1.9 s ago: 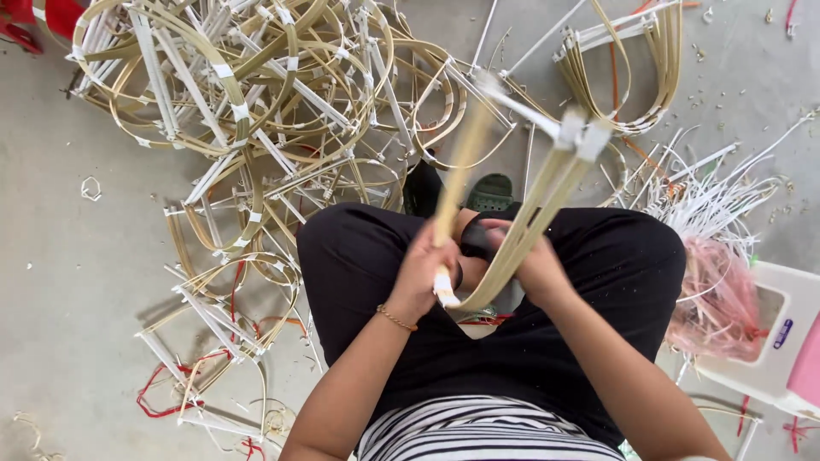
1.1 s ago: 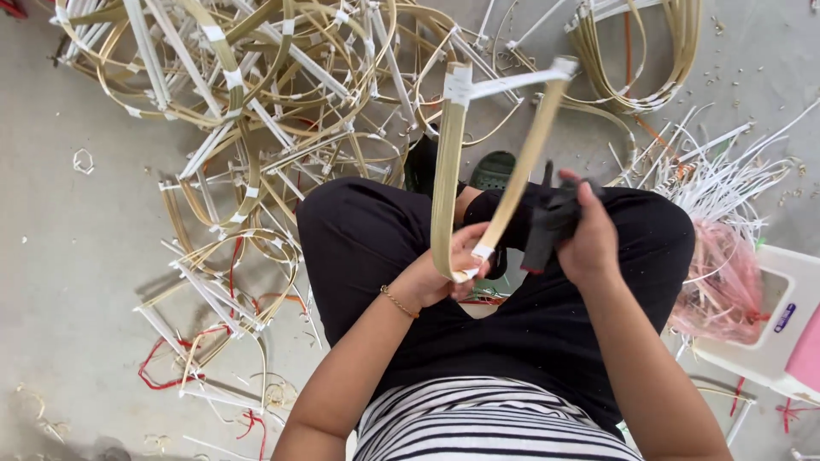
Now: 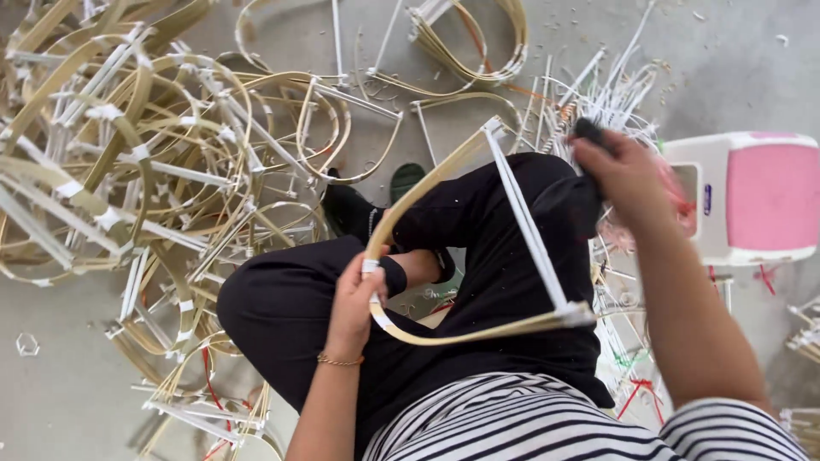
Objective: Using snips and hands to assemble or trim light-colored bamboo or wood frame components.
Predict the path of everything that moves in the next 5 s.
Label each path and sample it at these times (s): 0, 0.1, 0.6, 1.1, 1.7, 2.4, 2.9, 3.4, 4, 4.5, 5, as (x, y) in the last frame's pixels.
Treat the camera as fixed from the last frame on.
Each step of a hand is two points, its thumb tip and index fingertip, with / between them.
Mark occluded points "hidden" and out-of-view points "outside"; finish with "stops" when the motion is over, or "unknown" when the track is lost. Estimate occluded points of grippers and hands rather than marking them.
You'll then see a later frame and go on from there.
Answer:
U-shaped bamboo frame with white crossbar: (468, 250) (441, 243) (441, 256) (439, 263) (424, 234) (483, 237) (478, 247) (467, 191) (56, 59) stops
dark gray cloth with red trim: (589, 147) (624, 173) (635, 169) stops
left hand: (381, 270)/(387, 250) (359, 261)/(358, 235) (420, 292)/(424, 228) (420, 309)/(417, 268) (402, 269)/(395, 254) (469, 270)/(465, 228) (476, 275)/(474, 239) (382, 286)/(382, 252) (306, 242)/(279, 228) (294, 238)/(280, 232) (291, 233)/(279, 231)
right hand: (577, 148)/(569, 141) (623, 147)/(624, 141) (463, 277)/(440, 243) (452, 283)/(438, 257) (446, 246)/(435, 218) (530, 251)/(507, 217) (511, 256)/(503, 230) (543, 204)/(538, 149) (514, 217)/(517, 189) (511, 211)/(510, 195) (504, 204)/(503, 192)

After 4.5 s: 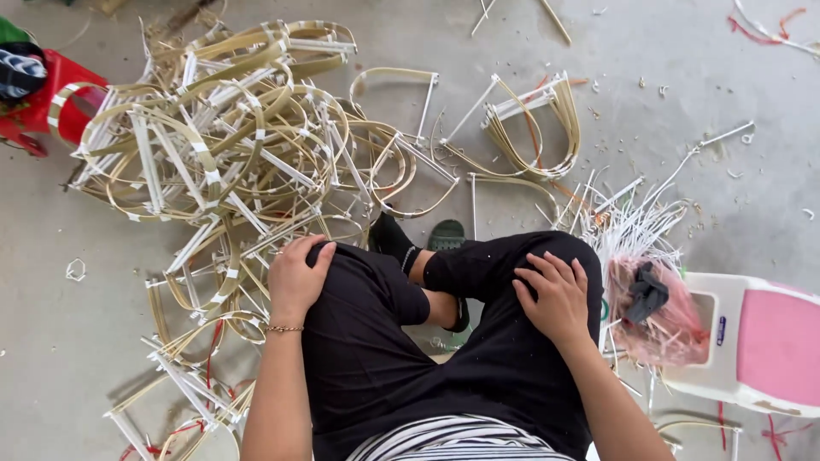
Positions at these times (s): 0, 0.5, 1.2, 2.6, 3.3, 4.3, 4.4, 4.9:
U-shaped bamboo frame with white crossbar: (495, 131) (495, 131) (495, 131) (465, 147) (397, 233) (420, 293) (414, 298) (430, 269)
left hand: (332, 246)/(321, 239) (330, 242)/(319, 240) (362, 259)/(340, 265) (420, 253)/(409, 245) (321, 215)/(351, 218) (340, 258)/(345, 238) (338, 256)/(344, 236) (358, 256)/(361, 237)
right hand: (518, 285)/(520, 271) (513, 277)/(515, 267) (504, 263)/(503, 254) (489, 178)/(499, 177) (416, 335)/(400, 296) (484, 324)/(477, 294) (484, 348)/(476, 310) (488, 327)/(487, 302)

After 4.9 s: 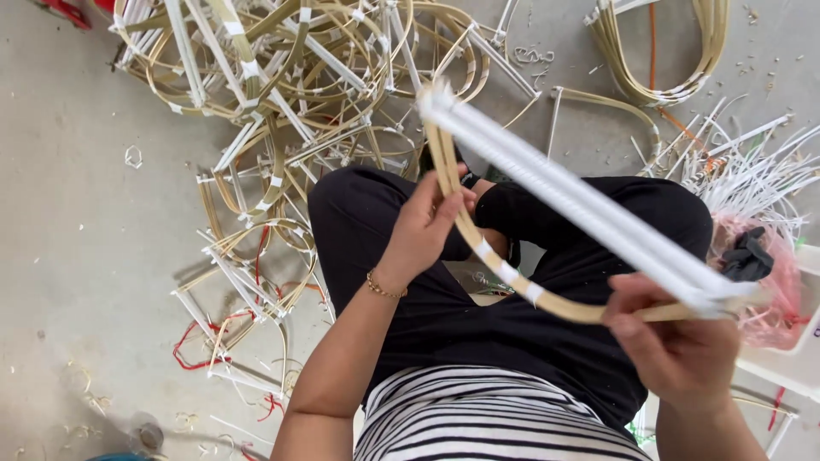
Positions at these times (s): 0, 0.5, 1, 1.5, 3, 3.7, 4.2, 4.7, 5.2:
dark gray cloth with red trim: (746, 256) (746, 256) (746, 256) (746, 256) (746, 256) (746, 256) (746, 256) (746, 256) (677, 260)
U-shaped bamboo frame with white crossbar: (564, 237) (679, 247) (616, 195) (569, 252) (660, 241) (654, 254) (678, 198) (551, 159) (396, 127)
left hand: (454, 192)/(459, 167) (506, 264)/(514, 221) (528, 316)/(530, 266) (517, 249)/(521, 216) (659, 260)/(656, 194) (635, 245)/(643, 219) (614, 328)/(623, 312) (509, 212)/(513, 185) (403, 217)/(421, 199)
right hand: (620, 315)/(624, 283) (772, 240)/(757, 225) (699, 216)/(662, 196) (572, 278)/(580, 216) (661, 262)/(678, 214) (662, 255)/(674, 230) (788, 224)/(706, 191) (716, 261)/(691, 220) (652, 275)/(653, 278)

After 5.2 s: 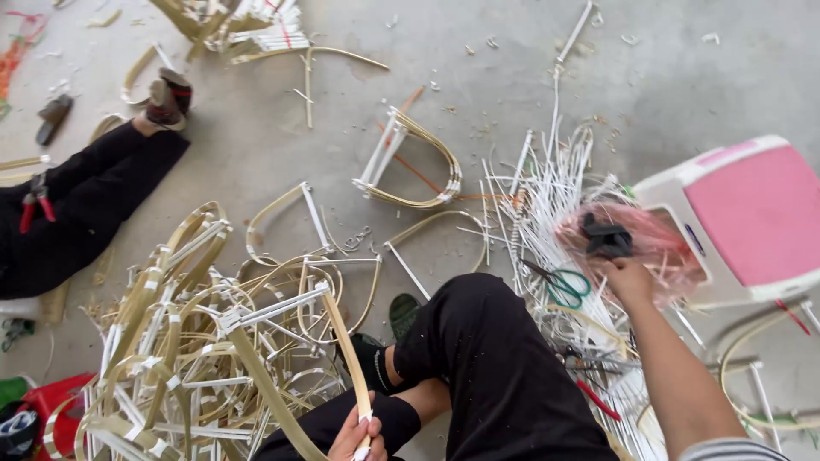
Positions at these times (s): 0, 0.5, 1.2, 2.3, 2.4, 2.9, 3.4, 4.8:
dark gray cloth with red trim: (606, 238) (529, 241) (383, 434) (364, 370) (374, 325) (392, 382) (373, 400) hidden
U-shaped bamboo frame with white crossbar: (301, 371) (325, 345) (412, 308) (420, 324) (433, 327) (406, 268) (428, 286) hidden
left hand: (365, 424)/(370, 393) (364, 420)/(370, 386) (373, 441)/(375, 418) (381, 458)/(383, 423) outside/(390, 424) outside (379, 426)/(393, 403) (388, 403)/(374, 381)
right hand: (605, 264)/(611, 262) (551, 239)/(539, 217) (367, 407)/(349, 355) (372, 365)/(365, 359) (358, 333)/(354, 322) (382, 365)/(385, 367) (379, 403)/(363, 363) (453, 243)/(455, 213)

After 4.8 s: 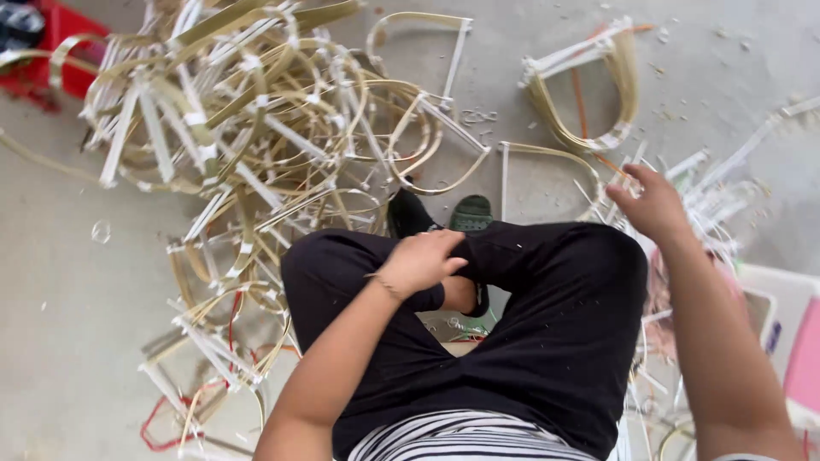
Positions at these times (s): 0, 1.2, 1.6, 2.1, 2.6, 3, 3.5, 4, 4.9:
U-shaped bamboo frame with white crossbar: (583, 87) (554, 121) (559, 150) (576, 166) (488, 252) (441, 229) (484, 205) (542, 198) (522, 303)
U-shaped bamboo frame with white crossbar: (587, 87) (563, 129) (561, 177) (595, 240) (544, 284) (627, 179) (559, 175) stops
left hand: (462, 263)/(459, 237) (490, 292)/(486, 275) (474, 271)/(472, 253) (458, 207)/(460, 198) (471, 230)/(459, 232) (412, 208)/(424, 207) (429, 207)/(431, 194) (450, 238)/(459, 219) (410, 250)/(400, 200)
right hand: (608, 190)/(626, 167) (528, 158)/(540, 158) (583, 148)/(569, 171) (661, 216)/(624, 241) (540, 332)/(524, 296) (550, 268)/(530, 239) (529, 247)/(507, 234) (608, 256)/(580, 263) (589, 351)/(577, 346)

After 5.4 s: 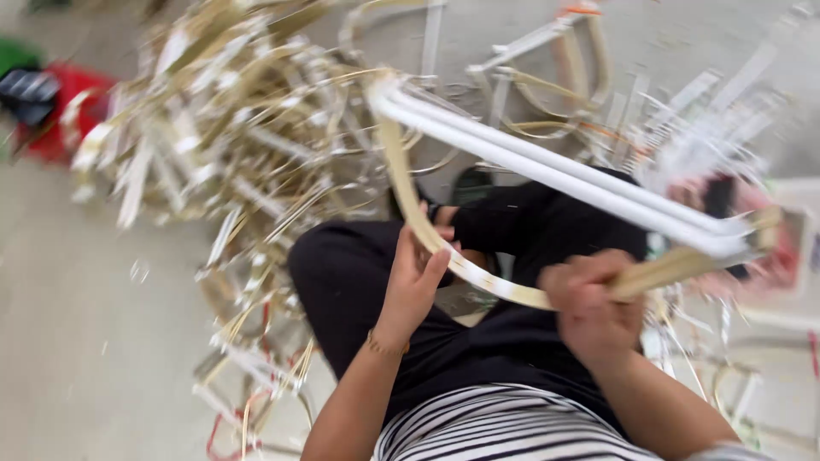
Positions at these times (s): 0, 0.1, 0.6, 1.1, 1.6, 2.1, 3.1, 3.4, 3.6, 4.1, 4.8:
dark gray cloth with red trim: (724, 218) (724, 218) (718, 262) (697, 171) (451, 151) (442, 190) (457, 253) (420, 273) (479, 157) (425, 250) (448, 256)
U-shaped bamboo frame with white crossbar: (551, 211) (509, 190) (376, 184) (415, 185) (445, 243) (442, 249) (440, 221) (476, 214) (489, 243) (465, 239) (441, 251)
left hand: (443, 246)/(433, 212) (461, 253)/(458, 220) (432, 261)/(441, 241) (458, 252)/(459, 219) (409, 318)/(417, 278) (407, 319)/(416, 279) (411, 309)/(430, 287) (418, 291)/(429, 273) (408, 306)/(420, 276) (401, 298)/(407, 268) (391, 295)/(420, 283)
right hand: (593, 293)/(583, 286) (556, 300)/(548, 295) (688, 225)/(726, 216) (704, 176)/(706, 162) (446, 159)/(450, 159) (427, 204)/(427, 188) (451, 242)/(448, 250) (421, 278)/(418, 257) (467, 177)/(471, 166) (420, 261)/(418, 251) (444, 240)/(435, 233)

